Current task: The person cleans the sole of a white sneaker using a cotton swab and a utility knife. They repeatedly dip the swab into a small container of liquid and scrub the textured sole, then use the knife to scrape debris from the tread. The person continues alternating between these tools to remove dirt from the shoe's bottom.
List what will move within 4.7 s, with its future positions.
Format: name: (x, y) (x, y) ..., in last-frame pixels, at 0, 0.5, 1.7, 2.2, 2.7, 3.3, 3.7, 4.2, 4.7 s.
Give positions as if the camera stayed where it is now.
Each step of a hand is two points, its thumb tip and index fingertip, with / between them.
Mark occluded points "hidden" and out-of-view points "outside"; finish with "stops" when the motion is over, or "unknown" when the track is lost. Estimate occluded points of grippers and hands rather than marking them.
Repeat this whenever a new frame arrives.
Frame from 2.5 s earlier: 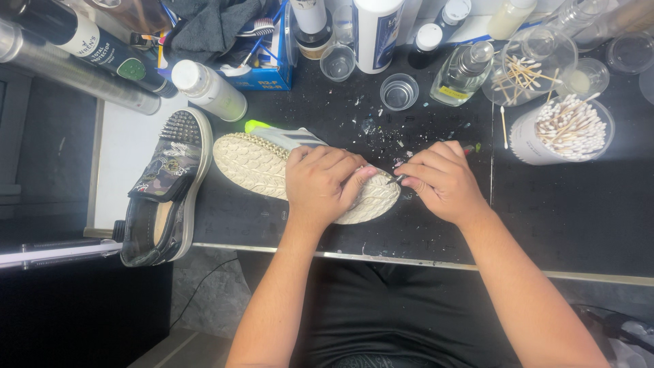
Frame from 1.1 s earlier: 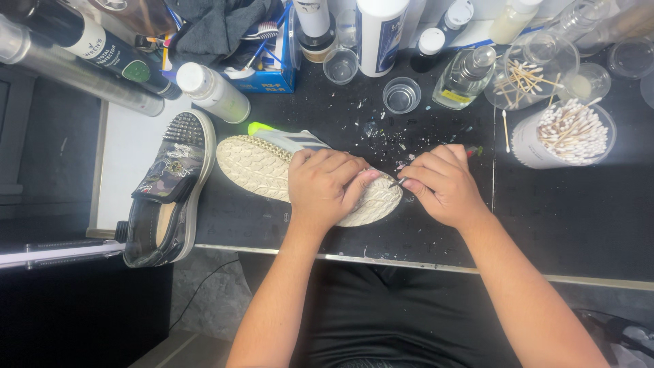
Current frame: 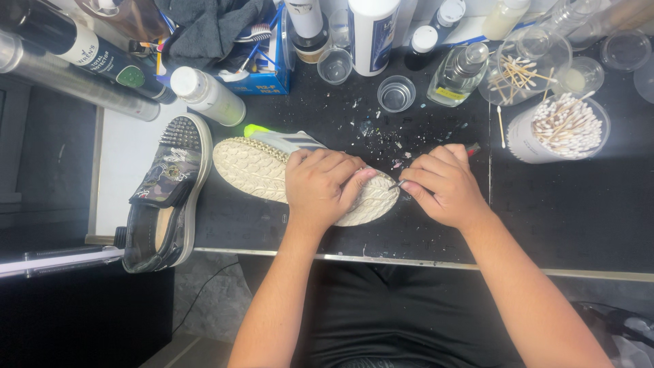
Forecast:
left hand: (374, 170)/(361, 168) (374, 172)/(361, 170) (374, 171)/(361, 168) (374, 172)/(361, 169) (373, 172)/(360, 169) (397, 199)/(372, 173) (400, 188)/(375, 173) (402, 196)/(375, 173) (403, 197)/(376, 174)
right hand: (402, 187)/(403, 180) (404, 187)/(404, 182) (402, 187)/(402, 179) (408, 181)/(404, 170) (405, 179)/(392, 169) (406, 184)/(396, 177) stops

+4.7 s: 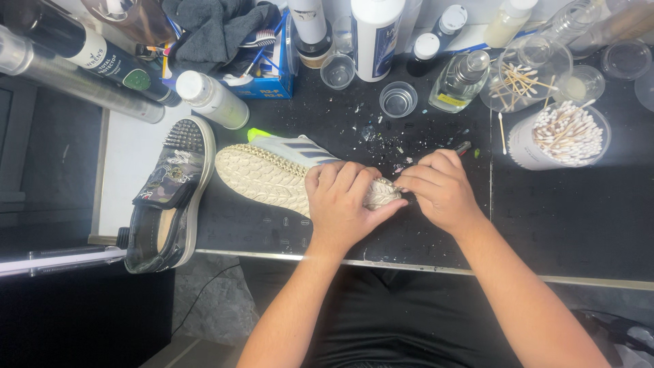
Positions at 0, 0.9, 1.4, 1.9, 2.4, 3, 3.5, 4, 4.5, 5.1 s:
left hand: (403, 200)/(376, 178) (402, 198)/(375, 176) (400, 193)/(377, 177) (405, 200)/(374, 172) (405, 188)/(375, 176) (379, 186)/(375, 173) stops
right hand: (409, 185)/(399, 181) (411, 189)/(401, 183) (411, 186)/(405, 181) (414, 190)/(401, 181) (413, 184)/(403, 178) (415, 192)/(410, 180) (408, 204)/(409, 188) (404, 199)/(402, 187) (404, 197)/(401, 188) (410, 199)/(407, 196)

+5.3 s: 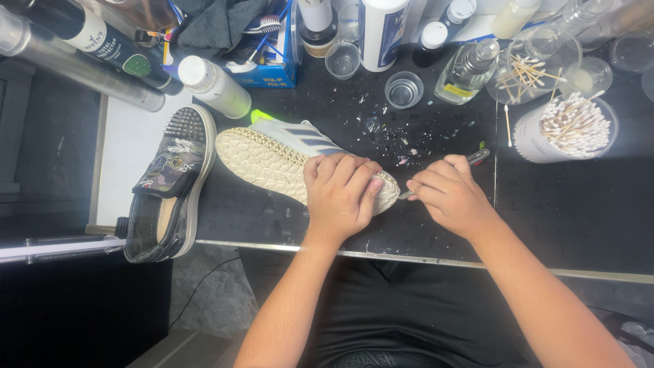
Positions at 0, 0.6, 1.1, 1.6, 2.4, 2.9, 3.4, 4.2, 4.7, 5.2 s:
white sneaker with cream sole and neon heel tab: (301, 165) (301, 166) (296, 178) (299, 201) (306, 212) (304, 213) (305, 213) (305, 210) (314, 163) (316, 157)
silver utility knife: (445, 175) (473, 181) (487, 181) (409, 186) (383, 177) (383, 177) (382, 178) (390, 172) (476, 180) (464, 170)
left hand: (380, 179)/(377, 167) (379, 205)/(372, 165) (354, 216)/(336, 167) (373, 176)/(344, 151) (365, 166)/(356, 140) (364, 168)/(355, 142) (365, 168)/(355, 142) (371, 174)/(359, 138) (386, 206)/(411, 174) (387, 201)/(408, 167)
right hand: (414, 195)/(410, 186) (457, 172)/(462, 159) (481, 184)/(486, 168) (404, 196)/(410, 174) (379, 183)/(383, 156) (378, 182)/(384, 154) (378, 187)/(384, 158) (387, 184)/(391, 158) (453, 183)/(454, 172) (426, 179)/(429, 173)

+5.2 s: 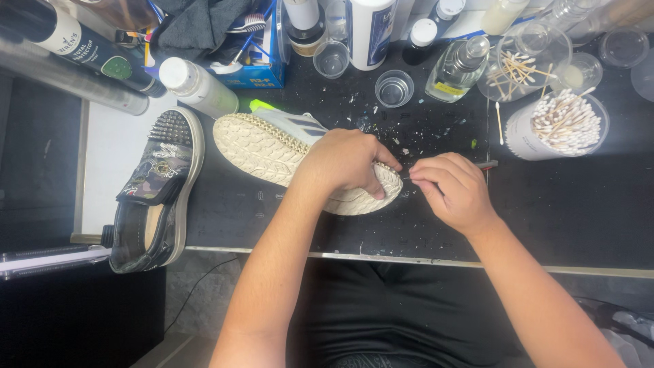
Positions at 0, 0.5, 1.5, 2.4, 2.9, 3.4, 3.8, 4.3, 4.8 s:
silver utility knife: (452, 171) (447, 165) (449, 163) (444, 157) (446, 162) stops

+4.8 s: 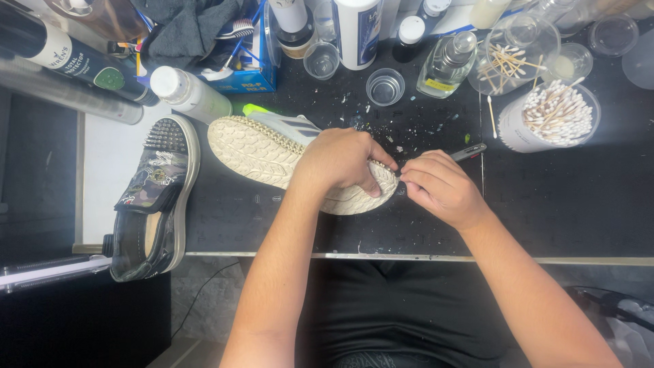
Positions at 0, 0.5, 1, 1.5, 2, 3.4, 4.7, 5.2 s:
silver utility knife: (442, 160) (442, 165) (443, 165) (438, 159) (431, 148) (433, 154) (488, 178) (488, 178)
left hand: (370, 201)/(392, 168) (372, 202)/(394, 168) (377, 185)/(374, 151) (364, 167)/(362, 152) (365, 167)/(363, 152) (364, 167)/(362, 154) (395, 160)/(375, 155) (393, 161)/(375, 154)
right hand: (405, 182)/(406, 176) (404, 186)/(403, 181) (412, 183)/(410, 175) (407, 180)/(403, 172) (403, 178)/(399, 169) (403, 180)/(400, 171) (587, 105)/(603, 95) (618, 87)/(627, 92)

